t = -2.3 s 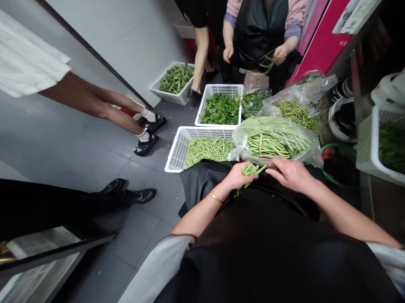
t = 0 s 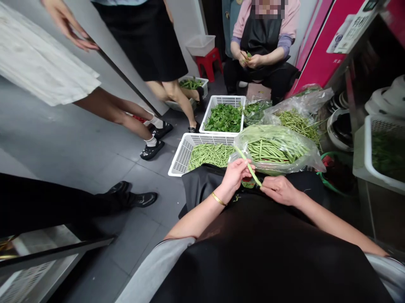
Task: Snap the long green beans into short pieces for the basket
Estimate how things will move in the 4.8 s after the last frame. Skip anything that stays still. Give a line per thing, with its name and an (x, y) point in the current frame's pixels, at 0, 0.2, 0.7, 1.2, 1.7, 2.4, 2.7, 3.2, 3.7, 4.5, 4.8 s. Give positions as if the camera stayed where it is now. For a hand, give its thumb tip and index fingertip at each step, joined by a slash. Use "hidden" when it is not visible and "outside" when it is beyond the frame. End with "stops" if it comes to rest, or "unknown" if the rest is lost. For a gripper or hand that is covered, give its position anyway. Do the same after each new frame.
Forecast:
bunch of green bean pieces: hidden hidden hidden hidden hidden (241, 168) (245, 169) (251, 174) (244, 172) (255, 180) (247, 170)
long green bean: (249, 167) (260, 170) (264, 164) (263, 178) (263, 168) hidden hidden hidden hidden hidden hidden
long green bean: hidden hidden hidden hidden hidden hidden hidden (253, 157) (246, 159) (269, 162) (263, 168)
left hand: (251, 160)/(251, 163) (263, 168)/(266, 170) (257, 161)/(254, 174) (266, 174)/(261, 183) (264, 168)/(261, 174) (250, 158)/(251, 166) (258, 159)/(258, 165) (261, 160)/(263, 160) (256, 163)/(259, 163) (266, 171)/(264, 178) (261, 164)/(258, 167)
right hand: (260, 187)/(266, 195) (263, 196)/(267, 205) (280, 160)/(279, 162) (266, 179)/(263, 177) (265, 168)/(266, 176) (258, 157)/(265, 159) (264, 158)/(268, 162) (271, 168)/(272, 176) (269, 179)/(266, 177) (264, 164)/(261, 167) (258, 176)/(264, 182)

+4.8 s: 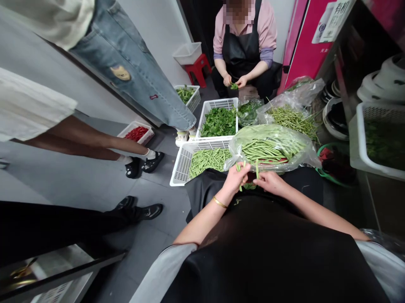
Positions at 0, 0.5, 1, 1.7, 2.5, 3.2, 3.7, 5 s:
bunch of green bean pieces: (240, 175) (252, 177) (253, 183) (240, 175) (244, 181) (245, 178) (249, 187) (239, 180)
long green bean: hidden hidden hidden hidden (247, 162) (252, 177) (255, 182) hidden
left hand: (253, 168)/(252, 170) (254, 179)/(253, 182) (257, 186)/(254, 189) (249, 171)/(253, 170) (253, 175)/(260, 172) (254, 173)/(252, 173) (260, 186)/(256, 189) (244, 167)/(243, 168)
right hand: (254, 179)/(261, 184) (257, 174)/(261, 178) (256, 182)/(259, 186) (292, 148)/(293, 148) (258, 196)/(261, 195) (250, 188)/(254, 189) (256, 184)/(261, 190) (257, 183)/(261, 183)

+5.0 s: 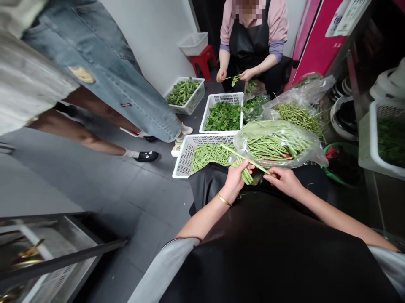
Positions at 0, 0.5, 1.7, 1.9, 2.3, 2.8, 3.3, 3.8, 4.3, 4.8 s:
bunch of green bean pieces: (245, 173) (246, 180) (252, 180) (247, 176) (243, 172) (255, 174) (252, 176) (247, 179) (249, 174) (249, 182)
long green bean: (247, 160) (254, 162) (257, 184) hidden hidden hidden hidden hidden hidden hidden
long green bean: hidden hidden hidden hidden hidden (263, 161) (249, 159) (268, 165) (256, 171) hidden
left hand: (250, 160)/(250, 161) (251, 170)/(255, 173) (262, 178)/(257, 179) (254, 167)/(250, 173) (253, 168)/(251, 168) (264, 162)/(261, 164) (257, 163)/(257, 163) (255, 176)/(258, 178) (254, 168)/(250, 167) (261, 186)/(258, 184)
right hand: (263, 177)/(266, 177) (261, 199)/(255, 197) (261, 173)/(265, 179) (261, 177)/(265, 182) (269, 150)/(271, 149) (263, 175)/(267, 180) (266, 163)/(266, 175) (265, 163)/(260, 161) (249, 176)/(255, 172) (260, 186)/(268, 190)

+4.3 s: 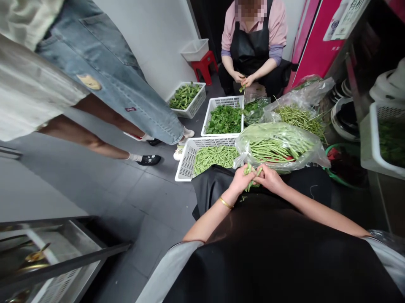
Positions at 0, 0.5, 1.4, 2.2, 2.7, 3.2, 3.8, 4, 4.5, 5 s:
bunch of green bean pieces: (251, 177) (252, 185) (247, 175) (252, 176) (250, 172) (253, 179) (254, 176) (256, 183) (258, 169) (242, 171)
long green bean: hidden hidden hidden (255, 153) (253, 153) (258, 162) hidden hidden hidden hidden
left hand: (257, 170)/(252, 170) (264, 188)/(261, 187) (257, 168)/(257, 169) (263, 171)/(261, 166) (259, 166)/(256, 166) (258, 167)/(258, 172) (261, 181)/(256, 179) (262, 189)/(255, 186) (266, 164)/(264, 163) (251, 170)/(249, 168)
right hand: (252, 179)/(258, 175) (263, 188)/(271, 192) (259, 145)/(259, 145) (262, 184)/(265, 188) (262, 196)/(268, 195) (258, 165)/(262, 168) (263, 171)/(266, 176) (265, 180)/(270, 185) (274, 169)/(271, 170) (277, 152)/(279, 153)

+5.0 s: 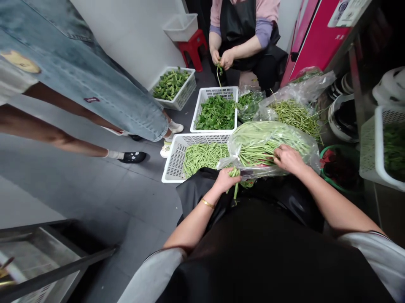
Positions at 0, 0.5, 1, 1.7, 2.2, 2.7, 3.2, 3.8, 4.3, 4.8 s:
bunch of green bean pieces: (235, 179) (246, 186) (249, 190) (248, 194) (248, 191) (237, 184) hidden hidden hidden hidden
long green bean: hidden (247, 171) (250, 170) (261, 175) hidden hidden hidden hidden hidden hidden
left hand: (244, 179)/(242, 176) (257, 177)/(253, 175) (257, 185)/(253, 179) (255, 185)/(254, 187) (261, 193)/(256, 187) (242, 176)/(239, 172) (185, 139)/(180, 140) (255, 179)/(253, 170) (265, 174)/(265, 176) (257, 172)/(254, 174)
right hand: (273, 158)/(275, 158) (267, 189)/(267, 194) (262, 200)/(267, 207) (255, 176)/(259, 175) (262, 193)/(265, 190) (258, 182)/(258, 192) (249, 161)/(252, 162) (251, 162)/(257, 163) (268, 180)/(271, 188) (268, 184)/(270, 188)

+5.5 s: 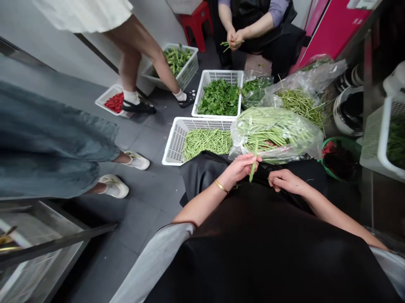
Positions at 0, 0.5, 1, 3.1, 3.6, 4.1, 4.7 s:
long green bean: (254, 162) (259, 165) (255, 167) (253, 162) (251, 159) (248, 156) (242, 153)
left hand: (258, 157)/(261, 160) (262, 162)/(261, 169) (261, 161)/(254, 166) (255, 165)/(261, 160) (244, 173)/(250, 172) (261, 162)/(255, 164) (257, 148)/(248, 150)
right hand: (268, 180)/(271, 187) (261, 157)/(259, 159) (255, 175)/(262, 175) (276, 145)/(279, 144) (271, 166)/(270, 166) (275, 144)/(277, 143) (258, 157)/(262, 164)

